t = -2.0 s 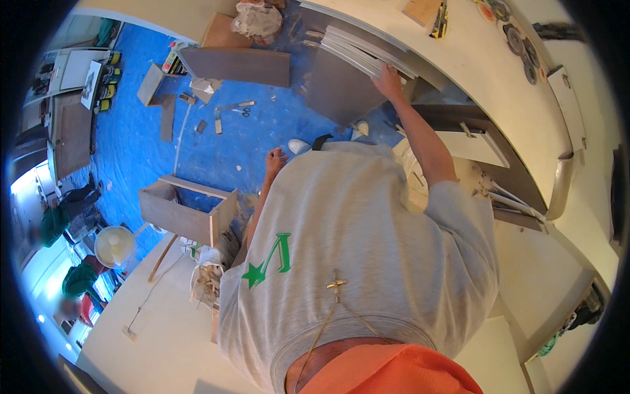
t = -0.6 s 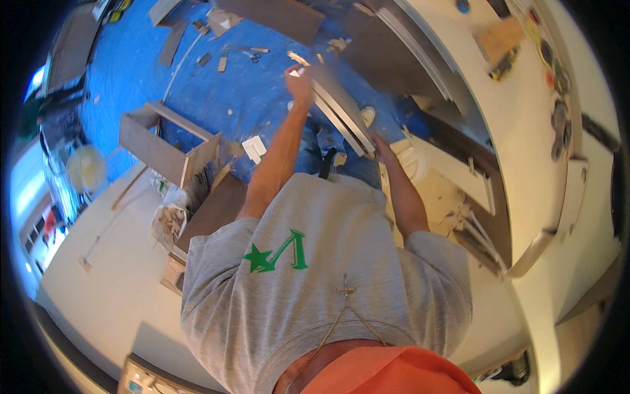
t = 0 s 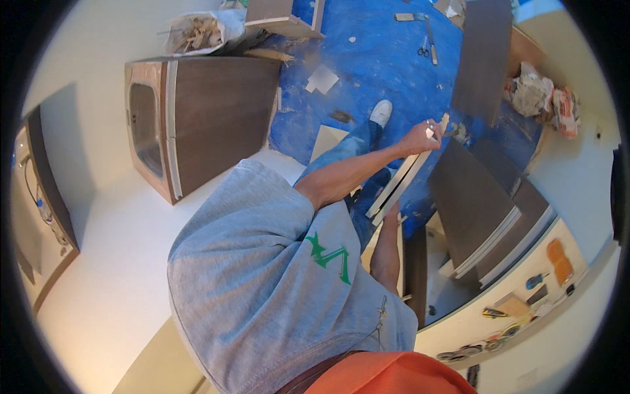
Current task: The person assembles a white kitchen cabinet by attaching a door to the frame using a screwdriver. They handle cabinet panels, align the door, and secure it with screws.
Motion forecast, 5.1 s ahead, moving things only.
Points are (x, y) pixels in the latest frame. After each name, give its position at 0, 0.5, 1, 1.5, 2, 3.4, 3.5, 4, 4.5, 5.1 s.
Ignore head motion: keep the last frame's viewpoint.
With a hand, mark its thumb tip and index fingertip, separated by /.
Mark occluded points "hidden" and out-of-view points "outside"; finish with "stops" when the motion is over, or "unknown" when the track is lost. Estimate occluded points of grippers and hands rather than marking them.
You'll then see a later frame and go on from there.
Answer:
stack of small brown cabinet doors: (404, 179) (426, 176) (390, 129) (418, 107) (420, 134) (354, 225) (353, 224) (343, 221) (328, 209) (317, 205)
left hand: (440, 151)/(438, 147) (428, 116)/(425, 114) (333, 73)/(330, 72) (340, 77)/(337, 81) (344, 167)/(343, 168) (319, 276)/(320, 274) (316, 273)/(317, 272) (305, 269)/(309, 267) (292, 254)/(297, 253) (283, 258)/(284, 257)
right hand: (397, 193)/(388, 188) (412, 170)/(401, 174) (413, 142)/(405, 151) (437, 130)/(437, 144) (441, 127)/(447, 140) (352, 211)/(356, 205) (351, 210)/(355, 204) (341, 201)/(345, 195) (383, 149)/(385, 143) (461, 160)/(457, 148)

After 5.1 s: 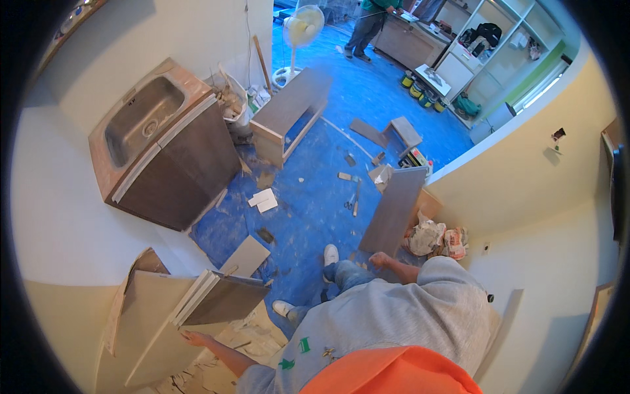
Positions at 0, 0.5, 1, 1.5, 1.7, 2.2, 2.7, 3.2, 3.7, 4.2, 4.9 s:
narrow brown open cabinet frame: (290, 113) (290, 113) (290, 113) (290, 113) (290, 113) (290, 113) (290, 113) (298, 116) (303, 133) (314, 181) (316, 243)
left hand: (183, 331)/(181, 332) (232, 290)/(229, 288) (233, 285)/(232, 287) (259, 217)/(259, 221) (265, 173)/(265, 177) (307, 142)/(308, 146) (295, 124)/(301, 136) (302, 135)/(305, 138) (318, 151)/(318, 158) (334, 207)/(331, 212) (345, 275)/(345, 277)
right hand: (371, 271)/(367, 264) (386, 218)/(384, 220) (388, 217)/(387, 221) (355, 161)/(353, 162) (348, 150)/(347, 153) (318, 104)/(317, 107) (280, 98)/(276, 96) (289, 102)/(291, 100) (294, 114)/(293, 111) (293, 156)/(294, 147) (289, 223)/(284, 221)

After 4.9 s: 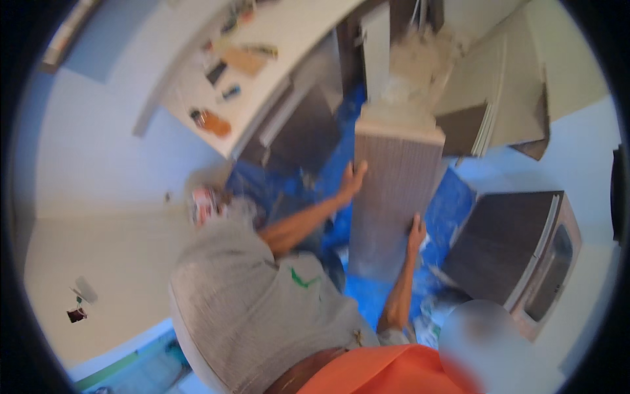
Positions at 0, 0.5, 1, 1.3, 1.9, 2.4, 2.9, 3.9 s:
narrow brown open cabinet frame: (394, 197) (383, 153) (392, 133) (388, 138) (382, 142) (370, 135) stops
large hinged cabinet door, brown with white back: (300, 130) (300, 130) (300, 130) (300, 130) (300, 130) (300, 130) (300, 130) (325, 139)
left hand: (365, 163)/(358, 162) (370, 119)/(362, 121) (387, 100)/(378, 100) (392, 103)/(384, 103) (382, 114)/(372, 113) (366, 112)/(359, 110) (294, 212)/(289, 214) (302, 141)/(304, 145)
right hand: (417, 216)/(418, 218) (414, 177)/(408, 182) (414, 158)/(408, 163) (409, 162)/(398, 165) (396, 164)/(386, 165) (388, 153)/(382, 167) (387, 131)/(389, 131) (322, 111)/(314, 113)

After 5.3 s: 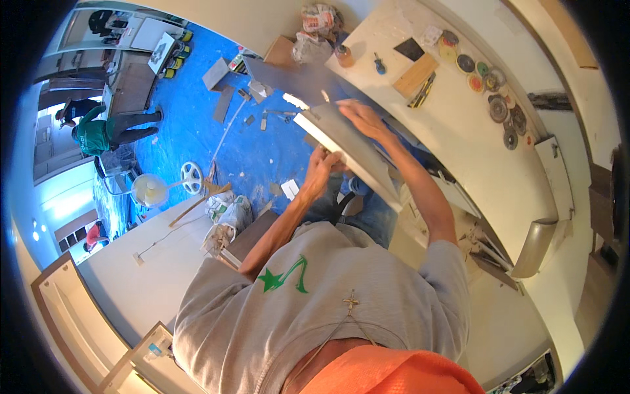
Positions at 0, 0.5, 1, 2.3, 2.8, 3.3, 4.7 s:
large hinged cabinet door, brown with white back: (346, 150) (328, 151) (261, 136) (99, 101) (110, 84) (242, 44) (265, 68)
left hand: (339, 153)/(342, 144) (313, 166)/(317, 155) (204, 143)/(217, 129) (113, 251)/(121, 200) (74, 192)/(98, 148) (204, 98)/(204, 86) (232, 116)/(233, 109)
right hand: (342, 112)/(338, 106) (297, 85)/(298, 101) (224, 45)/(221, 56) unknown

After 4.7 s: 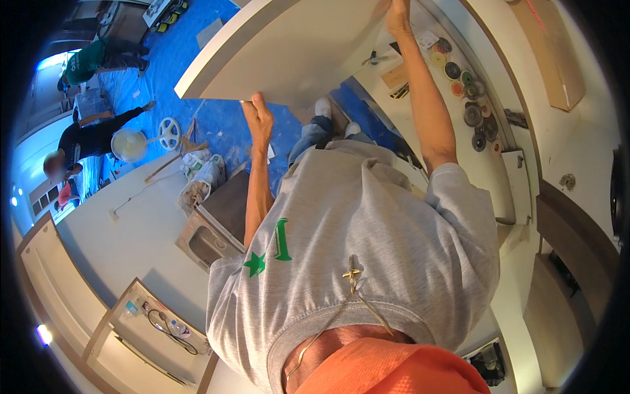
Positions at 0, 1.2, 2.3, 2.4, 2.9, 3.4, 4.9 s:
large hinged cabinet door, brown with white back: (290, 54) (308, 75) (305, 25) (284, 6) hidden hidden hidden
left hand: (257, 93)/(255, 86) (263, 109)/(260, 107) (274, 86)/(270, 81) (259, 83)/(252, 76) (88, 53)/(97, 26) unknown
right hand: outside (393, 51)/(402, 50) outside outside unknown

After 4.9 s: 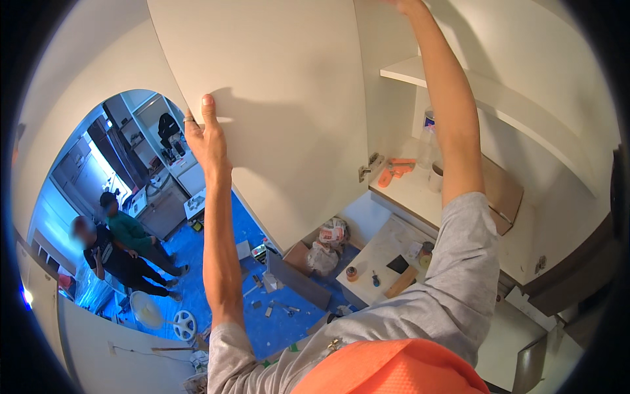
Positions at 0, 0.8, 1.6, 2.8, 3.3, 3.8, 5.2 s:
large hinged cabinet door, brown with white back: (271, 108) (291, 152) (278, 159) (400, 235) (438, 92) (438, 105) (433, 160)
left hand: (205, 95)/(202, 101) (207, 90)/(201, 92) (211, 94)/(203, 101) (452, 128)/(414, 79) (518, 114)/(508, 79) (518, 107)/(511, 75) (412, 205)/(416, 203)

